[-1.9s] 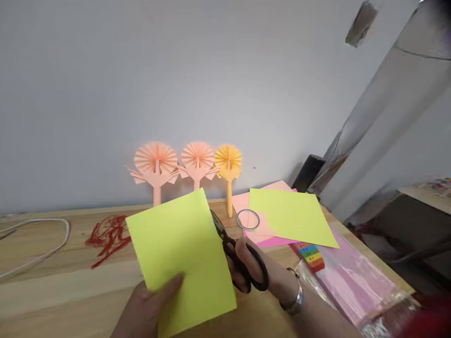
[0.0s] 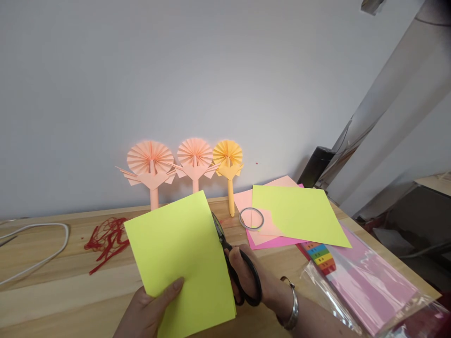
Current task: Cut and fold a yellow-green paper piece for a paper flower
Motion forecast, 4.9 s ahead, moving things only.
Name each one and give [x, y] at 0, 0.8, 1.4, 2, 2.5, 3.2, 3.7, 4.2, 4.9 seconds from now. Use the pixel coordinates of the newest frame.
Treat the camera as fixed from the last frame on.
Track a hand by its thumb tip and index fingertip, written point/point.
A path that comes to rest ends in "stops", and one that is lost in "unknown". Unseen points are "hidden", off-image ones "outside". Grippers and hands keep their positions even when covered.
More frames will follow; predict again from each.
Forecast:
right hand: [229, 249]/[238, 298] [239, 245]/[237, 286] [230, 251]/[240, 288] [240, 246]/[228, 283] [232, 249]/[234, 292] [227, 251]/[237, 291] [222, 249]/[240, 289] [235, 244]/[236, 290] [237, 245]/[233, 292]

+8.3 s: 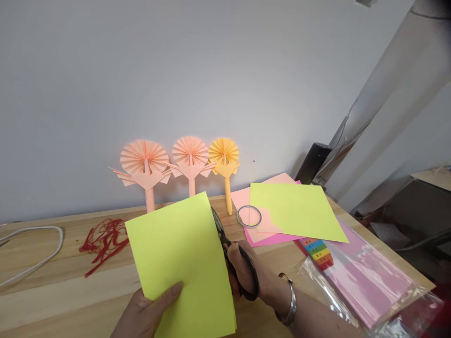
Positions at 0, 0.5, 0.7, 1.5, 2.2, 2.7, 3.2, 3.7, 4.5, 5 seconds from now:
right hand: [228, 244]/[234, 292] [230, 245]/[240, 291] [236, 244]/[240, 291] [233, 241]/[233, 287] [240, 240]/[236, 292] [236, 240]/[231, 287] [233, 242]/[231, 289] [231, 243]/[232, 290] [236, 242]/[236, 288] [240, 241]/[234, 286]

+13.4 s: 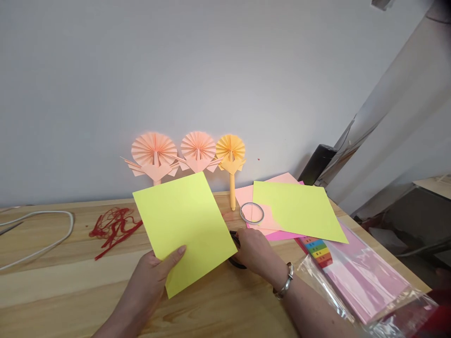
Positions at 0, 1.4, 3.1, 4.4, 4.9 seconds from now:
black scissors: [235, 248] hidden [236, 270] stops
yellow-green paper sheet: [185, 230] [195, 255] [194, 245] [207, 303] [206, 304]
yellow-green paper half sheet: hidden [204, 242] [202, 296] [268, 183] [290, 207]
left hand: [188, 246]/[188, 238] [181, 242]/[186, 235] [165, 283]/[180, 279] [186, 291]/[202, 284] [187, 286]/[200, 276]
right hand: [235, 247]/[239, 248] [228, 231]/[230, 243] [223, 270]/[234, 281] [300, 194]/[300, 202] [302, 209]/[306, 214]

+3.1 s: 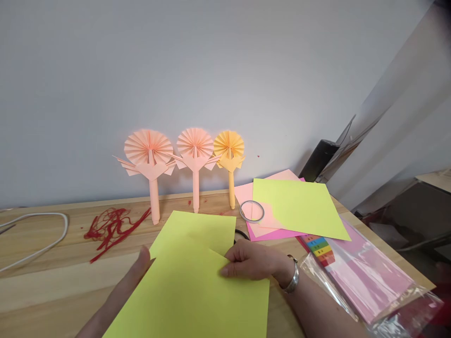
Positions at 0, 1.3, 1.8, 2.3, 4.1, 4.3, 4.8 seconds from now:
yellow-green paper sheet: [193, 246] [205, 310] [205, 310] [194, 250] [201, 229] [200, 232] [202, 233]
yellow-green paper half sheet: [201, 300] [269, 181] [291, 205] [295, 208] stops
left hand: [163, 286]/[179, 281] [183, 297]/[200, 289] [184, 292]/[198, 281] [168, 247]/[173, 236] [163, 245]/[162, 225] [157, 249]/[158, 227] [152, 262]/[162, 230]
right hand: [223, 272]/[234, 284] [302, 192]/[302, 201] [304, 207]/[308, 212] [247, 207]/[230, 211] [243, 222]/[238, 217] [242, 223]/[239, 216] [246, 220]/[243, 211]

